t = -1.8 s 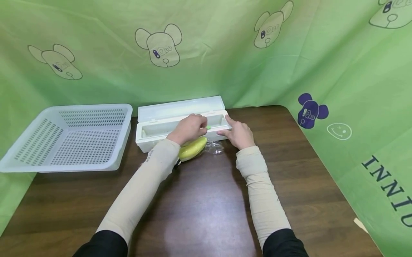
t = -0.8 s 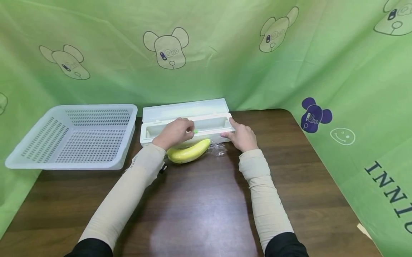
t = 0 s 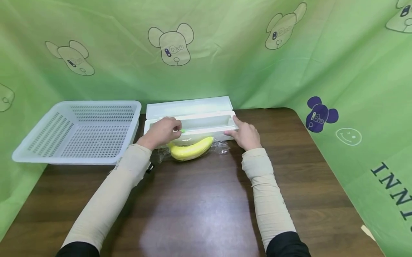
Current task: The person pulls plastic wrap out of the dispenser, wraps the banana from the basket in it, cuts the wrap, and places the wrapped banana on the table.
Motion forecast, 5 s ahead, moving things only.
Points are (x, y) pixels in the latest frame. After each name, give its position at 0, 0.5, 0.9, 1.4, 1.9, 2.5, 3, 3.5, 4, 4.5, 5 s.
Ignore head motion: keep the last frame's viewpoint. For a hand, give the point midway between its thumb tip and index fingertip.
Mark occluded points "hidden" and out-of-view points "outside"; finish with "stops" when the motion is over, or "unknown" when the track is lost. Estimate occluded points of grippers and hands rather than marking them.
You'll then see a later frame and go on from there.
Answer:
yellow banana bunch: (191, 151) (191, 151) (191, 151) (191, 151) (191, 151) (191, 151) (191, 151) (191, 151) (193, 159) stops
clear plastic wrap sheet: (194, 146) (194, 146) (194, 146) (194, 146) (194, 146) (194, 146) (194, 145) (195, 147) (193, 152) (193, 153) (199, 158)
green slide cutter: (182, 131) (170, 132) (166, 133) (155, 134) (149, 134) hidden hidden hidden (146, 134) stops
left hand: (190, 132) (178, 133) (173, 133) (163, 134) (157, 134) (165, 130) (185, 132) (181, 136) (180, 146) (179, 147) (177, 159)
right hand: (240, 123) (241, 123) (241, 123) (241, 123) (241, 123) (240, 127) (240, 130) (243, 129) (245, 135) (247, 137) (251, 156)

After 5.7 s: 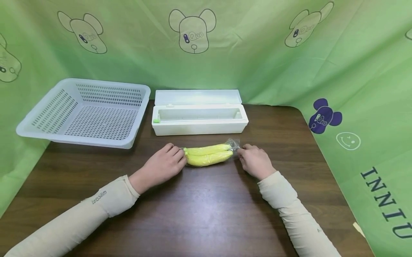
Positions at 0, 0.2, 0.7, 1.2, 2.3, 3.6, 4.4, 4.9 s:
yellow banana bunch: (209, 155) (209, 155) (209, 155) (207, 156) (210, 140) (216, 137) (211, 127) (224, 130)
clear plastic wrap sheet: (210, 153) (210, 153) (208, 154) (207, 154) (211, 140) (216, 137) (211, 127) (224, 130)
left hand: (192, 158) (192, 160) (191, 158) (198, 123) (219, 120) (232, 115) (207, 103) (211, 105)
right hand: (252, 158) (254, 157) (233, 145) (215, 158) (217, 141) (225, 138) (229, 129) (246, 119)

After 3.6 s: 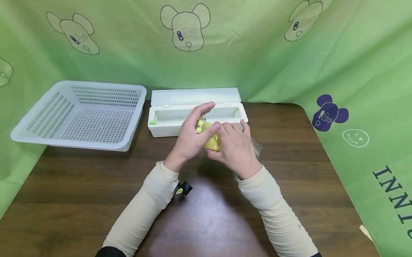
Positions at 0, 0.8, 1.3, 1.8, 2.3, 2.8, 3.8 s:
yellow banana bunch: (212, 138) (206, 129) (218, 132) (239, 139) (234, 142) (246, 136) (230, 126)
clear plastic wrap sheet: (212, 138) (206, 129) (218, 132) (239, 139) (234, 142) (246, 135) (230, 126)
left hand: (228, 115) (201, 103) (205, 105) (225, 120) (223, 125) (227, 116) (222, 118)
right hand: (223, 139) (226, 130) (241, 120) (266, 120) (261, 127) (279, 120) (259, 120)

